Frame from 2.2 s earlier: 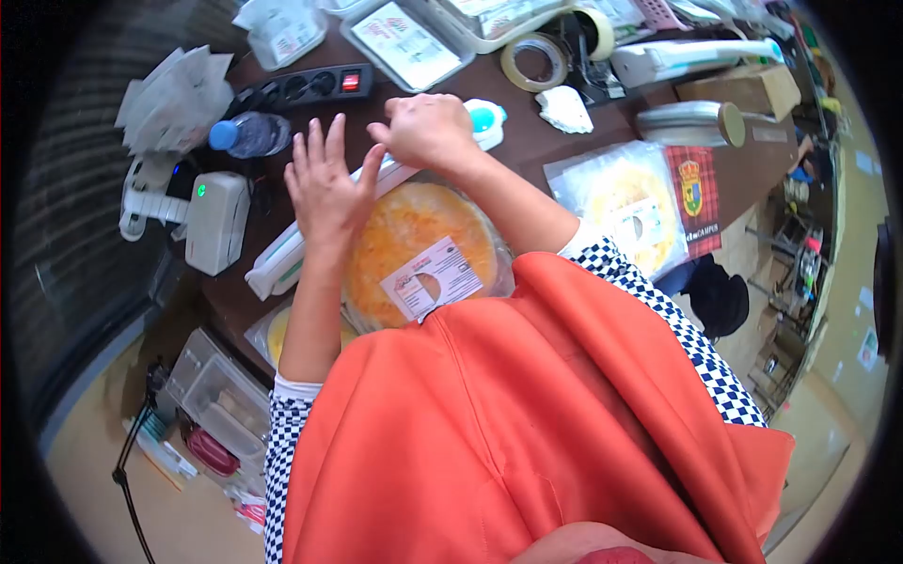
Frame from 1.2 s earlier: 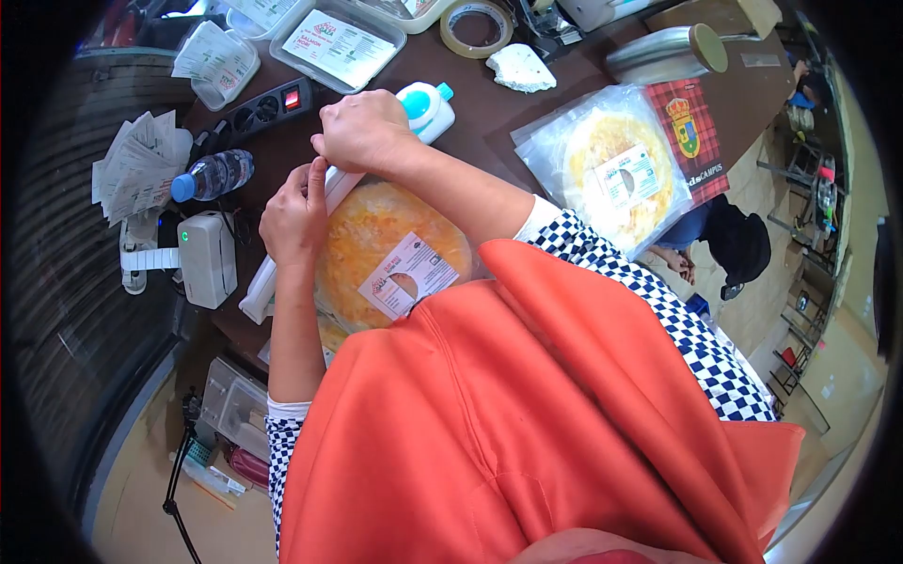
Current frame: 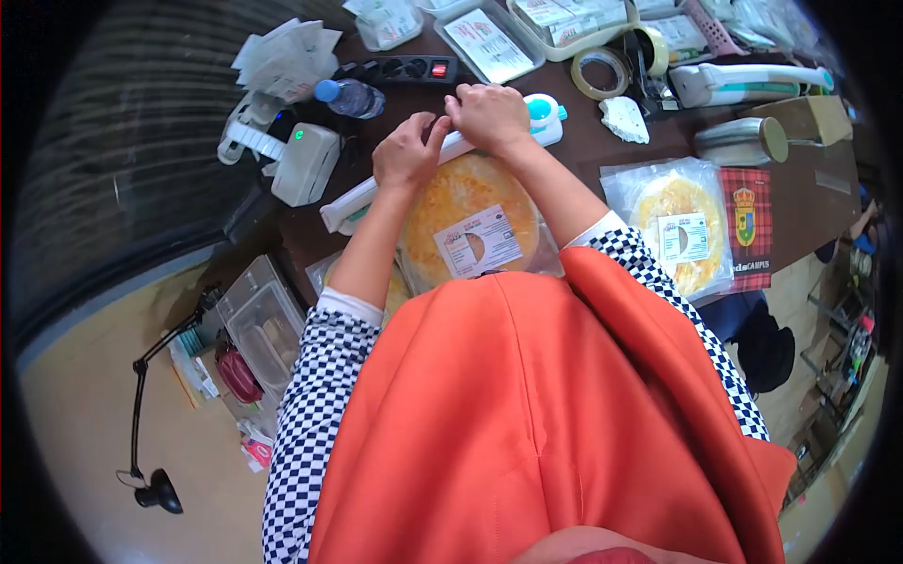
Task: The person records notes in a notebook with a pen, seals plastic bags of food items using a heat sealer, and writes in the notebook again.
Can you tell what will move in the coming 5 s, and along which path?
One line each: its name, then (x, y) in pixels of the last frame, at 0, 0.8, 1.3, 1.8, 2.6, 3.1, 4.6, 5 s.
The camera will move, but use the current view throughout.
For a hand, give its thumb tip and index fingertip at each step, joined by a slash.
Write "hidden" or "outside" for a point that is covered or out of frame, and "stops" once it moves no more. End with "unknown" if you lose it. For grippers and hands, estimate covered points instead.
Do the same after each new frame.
bagged pizza with label: (471, 224) (586, 227) (667, 230) (677, 228) stops
bagged pizza with label: (327, 279) (327, 279) (327, 279) (327, 279) (358, 311) (315, 420) (426, 354) (485, 251)
left hand: (441, 121)/(428, 125) (532, 267)/(514, 222) (472, 306)/(463, 279) (348, 342)/(333, 337) (299, 289)/(303, 289) (247, 462)/(250, 455) (291, 377)/(297, 373) (372, 223)/(371, 222)
right hand: (452, 100)/(466, 104) (626, 224)/(645, 185) (676, 221)/(693, 194) (571, 287)/(581, 258) (512, 363)/(511, 348) (393, 366)/(385, 343) (552, 263)/(534, 261) (511, 148)/(517, 157)

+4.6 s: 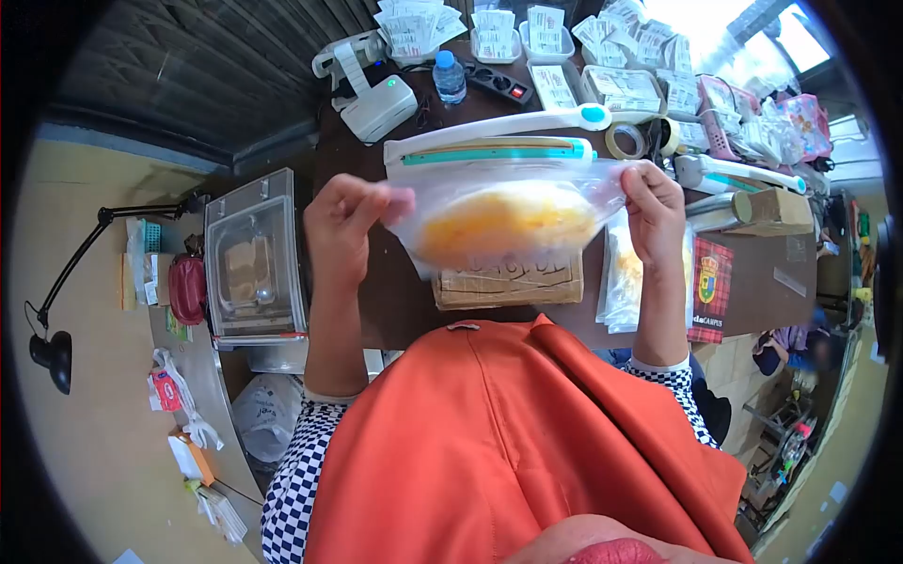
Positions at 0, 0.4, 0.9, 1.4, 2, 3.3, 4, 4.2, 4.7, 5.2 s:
bagged pizza with label: (508, 221) (510, 228) (510, 215) (507, 210) (511, 206) (511, 206) (511, 206) (509, 203) (552, 227) (651, 269)
white and teal heat sealer: (492, 141) (492, 141) (492, 141) (492, 151) (493, 165) (498, 161) (494, 150) stops
left hand: (385, 189)/(383, 196) (433, 167)/(430, 167) unknown
right hand: (622, 169)/(608, 171) (559, 157)/(560, 165) (565, 144)/(565, 150) (522, 92)/(538, 98) (525, 121)/(536, 128) unknown

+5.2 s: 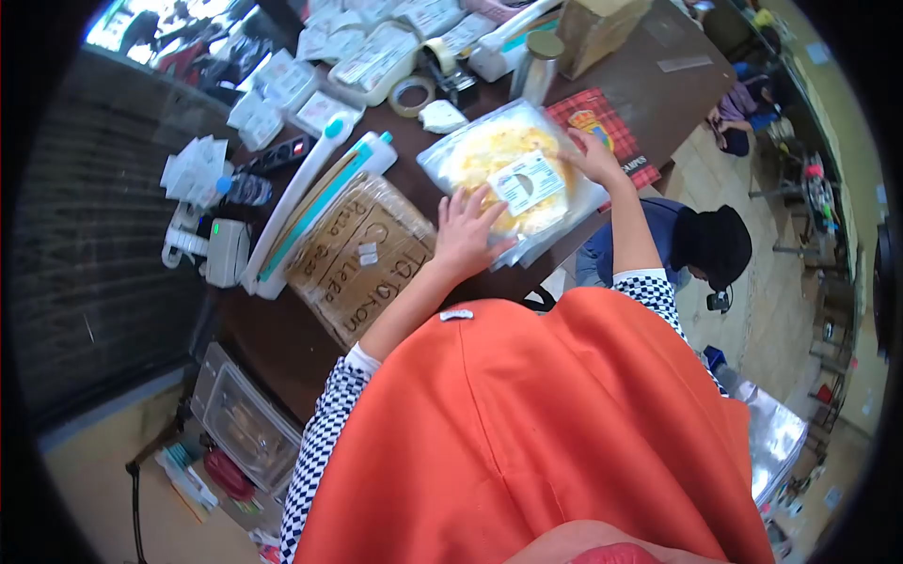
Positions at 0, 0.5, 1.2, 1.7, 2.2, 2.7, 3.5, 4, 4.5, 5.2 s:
red plaid notebook: (602, 135) (597, 150) (610, 133) (374, 252) (341, 308) (354, 297) (356, 298) (365, 288) (358, 298) (365, 285)
black pen: hidden hidden hidden hidden hidden hidden hidden hidden (347, 298) (353, 262)
left hand: (508, 240)/(502, 198) (447, 264)/(438, 233) (431, 273)/(423, 245) (325, 309)/(327, 291) (256, 339)/(282, 314) (306, 347)/(307, 335) (294, 350)/(307, 332) (307, 351)/(310, 338) (294, 350)/(310, 332) (319, 344)/(305, 326)
right hand: (560, 157)/(572, 131) (630, 177)/(642, 176) (683, 175)/(694, 159) (437, 249)/(438, 230) (378, 363)/(357, 316) (381, 330)/(389, 256) (378, 342)/(370, 286) (415, 294)/(450, 217) (381, 370)/(365, 343) (384, 281)/(387, 277)

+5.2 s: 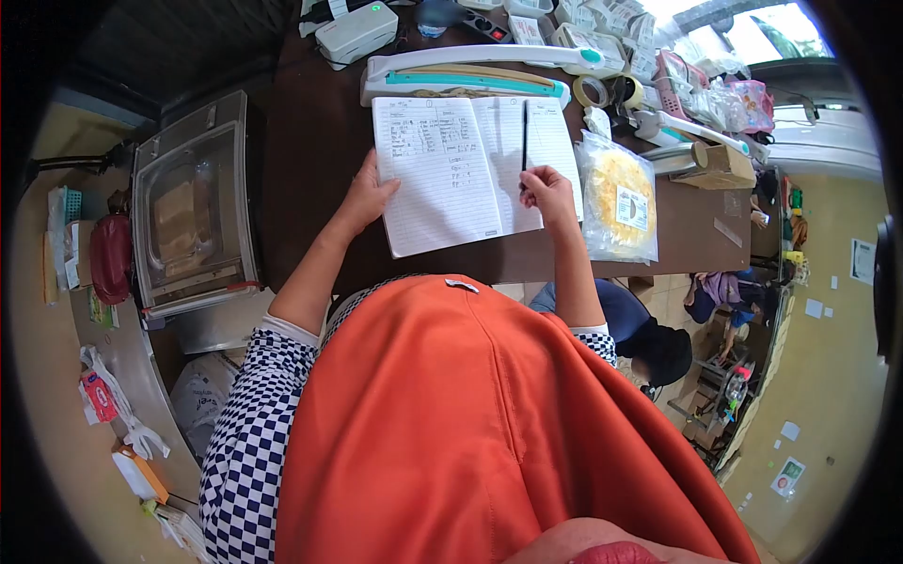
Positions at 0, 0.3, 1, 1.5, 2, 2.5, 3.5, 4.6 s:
black pen: (525, 145) (543, 130) (494, 170) (542, 134) (527, 125) stops
left hand: (398, 176)/(394, 151) (346, 156)/(327, 142) (344, 143)/(321, 127) stops
right hand: (519, 180)/(521, 180) (521, 161)/(526, 155) (481, 155)/(476, 134) (525, 113)/(518, 108) (499, 107)/(507, 120) (502, 107)/(508, 124) (517, 104)/(510, 107) (501, 113)/(507, 130)

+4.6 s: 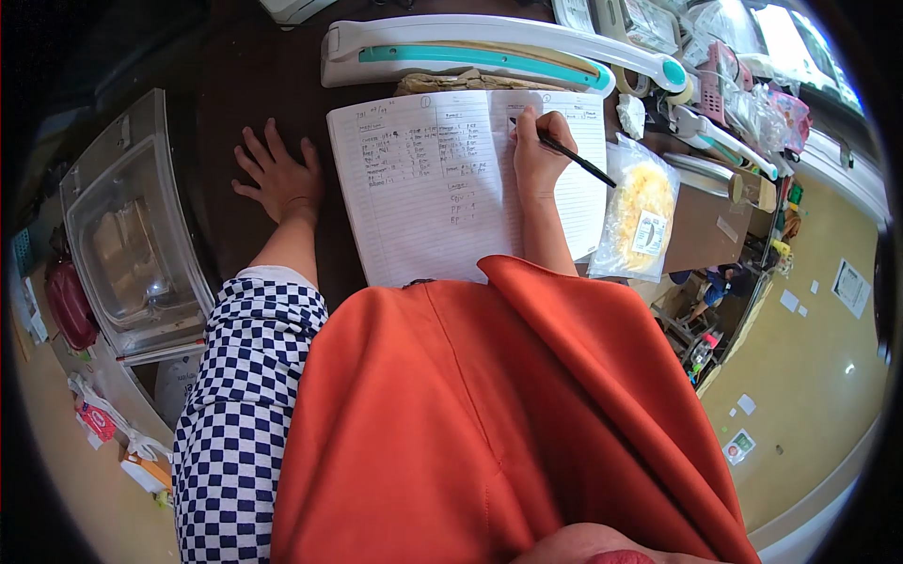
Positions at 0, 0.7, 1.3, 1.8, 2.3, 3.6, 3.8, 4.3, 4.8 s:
right hand: (526, 110)/(531, 135) (528, 111)/(534, 138) (531, 112)/(535, 138) (534, 113)/(538, 139) (536, 112)/(538, 138) (549, 110)/(550, 138) stops

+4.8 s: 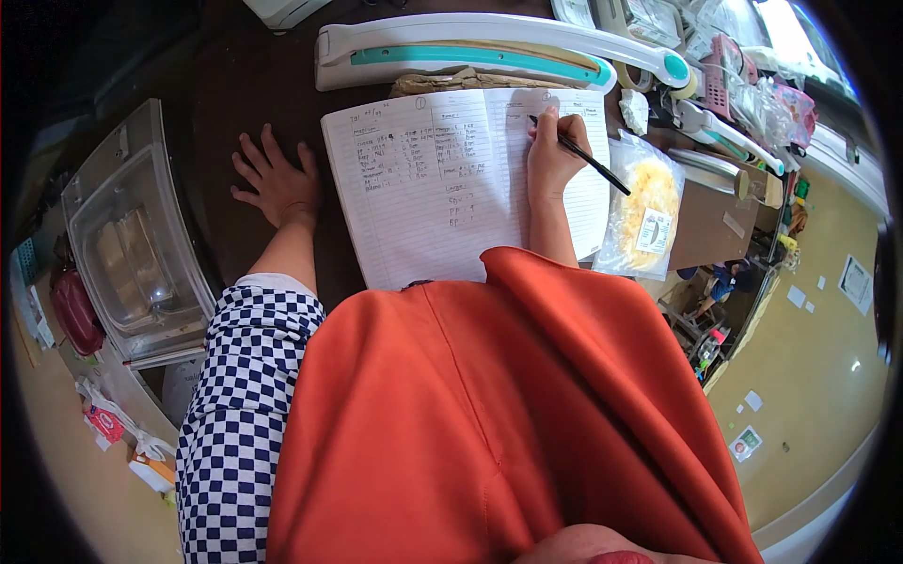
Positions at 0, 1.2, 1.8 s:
black pen: (581, 155) (506, 179) (491, 176)
right hand: (552, 107)/(551, 136) (521, 198)/(538, 205) (608, 224)/(611, 220)

